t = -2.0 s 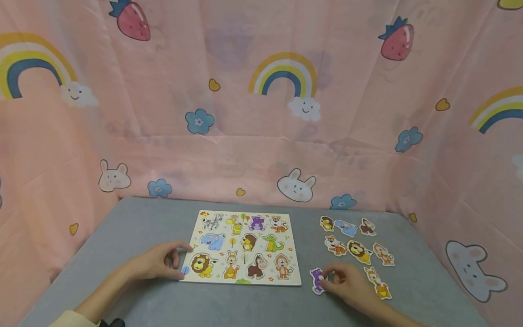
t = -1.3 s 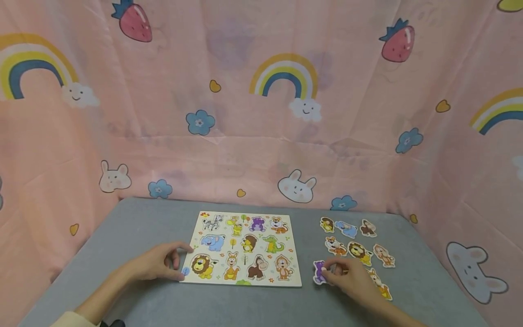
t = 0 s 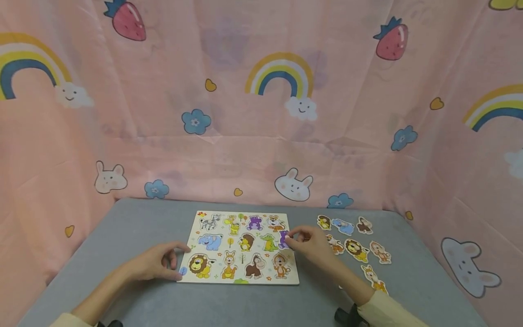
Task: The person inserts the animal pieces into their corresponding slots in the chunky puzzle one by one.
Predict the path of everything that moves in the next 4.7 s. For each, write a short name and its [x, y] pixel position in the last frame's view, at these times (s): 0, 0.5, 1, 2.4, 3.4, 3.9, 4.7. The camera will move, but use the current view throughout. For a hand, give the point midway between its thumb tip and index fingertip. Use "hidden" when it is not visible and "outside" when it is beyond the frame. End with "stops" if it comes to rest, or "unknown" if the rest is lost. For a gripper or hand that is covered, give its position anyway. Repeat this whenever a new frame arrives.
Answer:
purple hippo puzzle piece: [285, 239] [271, 227] [266, 221] [255, 219] stops
right hand: [293, 239] [279, 227] [275, 221] [263, 216] stops

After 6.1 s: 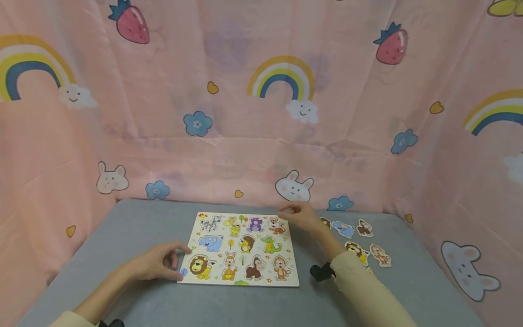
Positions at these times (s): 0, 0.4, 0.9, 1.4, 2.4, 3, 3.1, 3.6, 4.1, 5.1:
orange tiger puzzle piece: [332, 247] [332, 247] [332, 247] [332, 247] [332, 247] [331, 246] [331, 246] [329, 242] [319, 237] [299, 229]
right hand: [286, 212] [301, 209] [319, 219] [331, 232] [339, 245] [337, 244] [337, 244] [335, 242] [325, 237] [304, 227]

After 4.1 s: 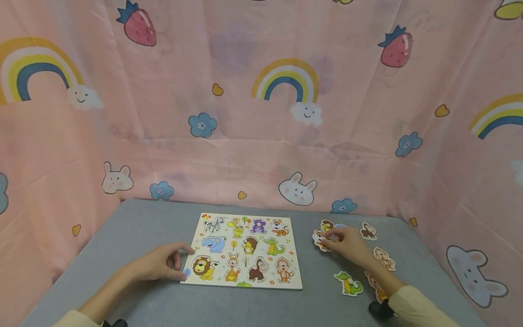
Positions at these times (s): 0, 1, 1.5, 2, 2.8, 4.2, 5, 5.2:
orange tiger puzzle piece: [323, 240] [302, 231] [293, 228] [286, 225] [282, 226] stops
right hand: [328, 239] [307, 229] [299, 227] [294, 224] [286, 224] stops

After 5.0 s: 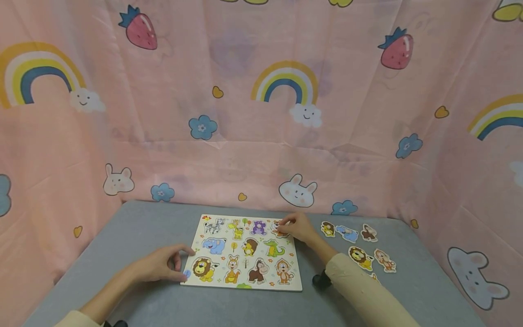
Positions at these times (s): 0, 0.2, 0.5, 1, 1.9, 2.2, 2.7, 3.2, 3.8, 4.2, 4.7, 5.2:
right hand: [286, 227] [286, 227] [287, 227] [286, 227] [300, 221] [309, 222] [326, 228] [337, 235] [352, 236] [359, 234] [362, 229] [358, 229]

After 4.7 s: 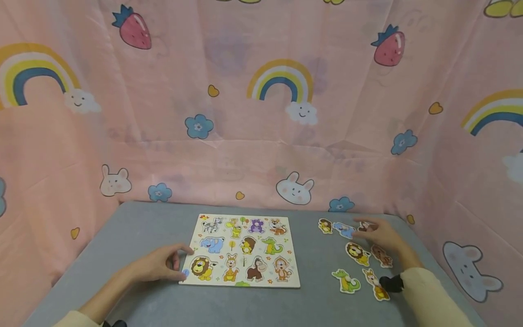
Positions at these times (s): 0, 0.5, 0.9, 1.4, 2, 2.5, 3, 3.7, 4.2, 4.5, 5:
blue elephant puzzle piece: [343, 230] [343, 230] [343, 230] [342, 228] [344, 230] [344, 228] [337, 225] [315, 233] [294, 235] [284, 236] [269, 235]
right hand: [359, 226] [355, 225] [347, 226] [347, 227] [350, 227] [350, 226] [343, 223] [322, 230] [302, 233] [291, 233] [278, 232]

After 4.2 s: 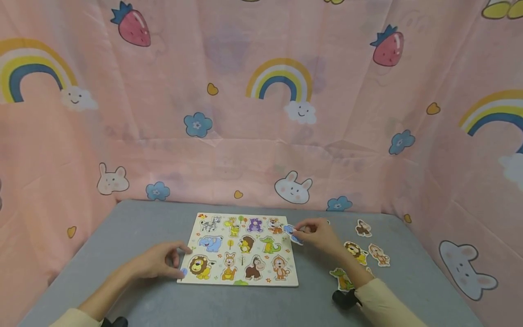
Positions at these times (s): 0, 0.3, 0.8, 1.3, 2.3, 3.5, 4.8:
blue elephant puzzle piece: [293, 233] [283, 235] [268, 233] [253, 233] [233, 236] [206, 242] [207, 244]
right hand: [300, 232] [290, 232] [277, 231] [263, 232] [242, 234] [216, 240] [217, 241]

